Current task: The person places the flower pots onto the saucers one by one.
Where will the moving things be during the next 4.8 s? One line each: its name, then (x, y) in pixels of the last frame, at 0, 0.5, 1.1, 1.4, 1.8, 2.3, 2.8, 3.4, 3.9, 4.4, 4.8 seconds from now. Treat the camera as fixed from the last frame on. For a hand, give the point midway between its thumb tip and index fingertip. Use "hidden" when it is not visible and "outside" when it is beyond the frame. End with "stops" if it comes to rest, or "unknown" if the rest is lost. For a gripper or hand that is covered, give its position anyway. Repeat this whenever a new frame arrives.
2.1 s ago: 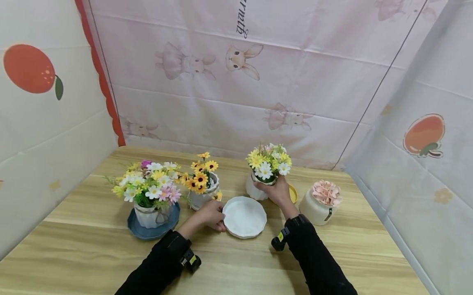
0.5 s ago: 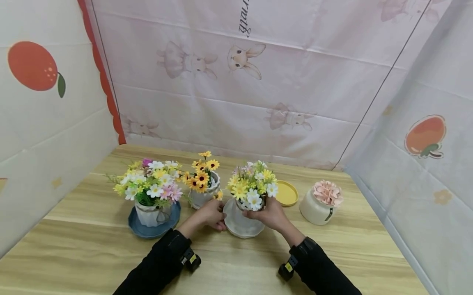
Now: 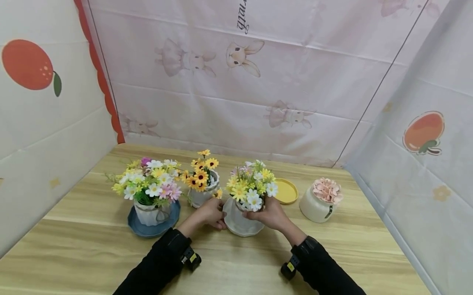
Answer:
white pot with yellow and white daisies: (248, 195) (249, 195) (249, 191) (250, 187) (250, 181) (250, 176) (248, 174) stops
white faceted saucer: (244, 219) (244, 219) (244, 215) (245, 211) (246, 206) (247, 203) (246, 200) stops
left hand: (223, 211) (224, 212) (225, 209) (223, 206) (224, 207) (226, 198) (228, 190) (228, 189) (229, 187) (229, 190) (229, 192)
right hand: (246, 200) (246, 199) (247, 194) (248, 191) (248, 186) (248, 182) (247, 179) (247, 177) unknown

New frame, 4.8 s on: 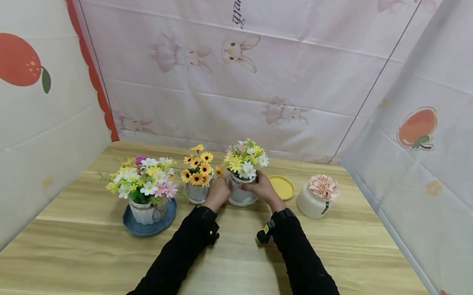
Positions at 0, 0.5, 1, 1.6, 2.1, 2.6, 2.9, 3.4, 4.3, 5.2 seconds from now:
left hand: (226, 190) (230, 193) (228, 197) (222, 207) (232, 213) (249, 215) (253, 216) (258, 214) (262, 208) (267, 202)
right hand: (243, 176) (244, 182) (249, 193) (251, 200) (258, 202) (274, 204) (283, 204) (295, 211) (317, 211) (315, 198)

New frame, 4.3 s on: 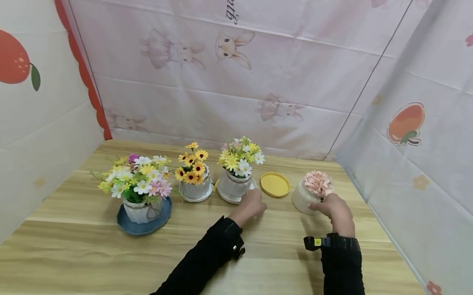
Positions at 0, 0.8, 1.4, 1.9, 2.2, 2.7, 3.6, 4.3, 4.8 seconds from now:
yellow saucer: (274, 184) (274, 184) (274, 184) (276, 184) (276, 184) (276, 185) (279, 192) (278, 202) (276, 205)
left hand: (257, 206) (263, 199) (262, 192) (262, 189) (262, 188) (264, 187) (265, 194) (261, 201) (258, 203)
right hand: (312, 207) (310, 194) (310, 193) (310, 193) (309, 194) (310, 195) (309, 194) (307, 192) (308, 187)

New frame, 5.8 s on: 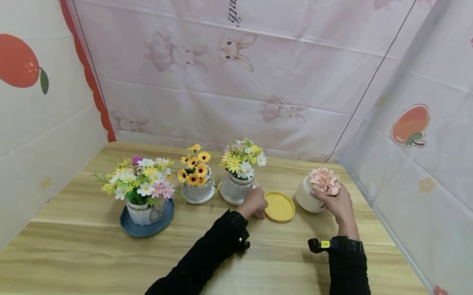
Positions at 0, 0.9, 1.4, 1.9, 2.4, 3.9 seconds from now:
cream pot with pink flowers: (317, 190) (294, 190) (284, 194) (282, 196) (282, 195) hidden
right hand: (315, 185) (290, 185) (282, 188) (281, 190) (281, 192) unknown

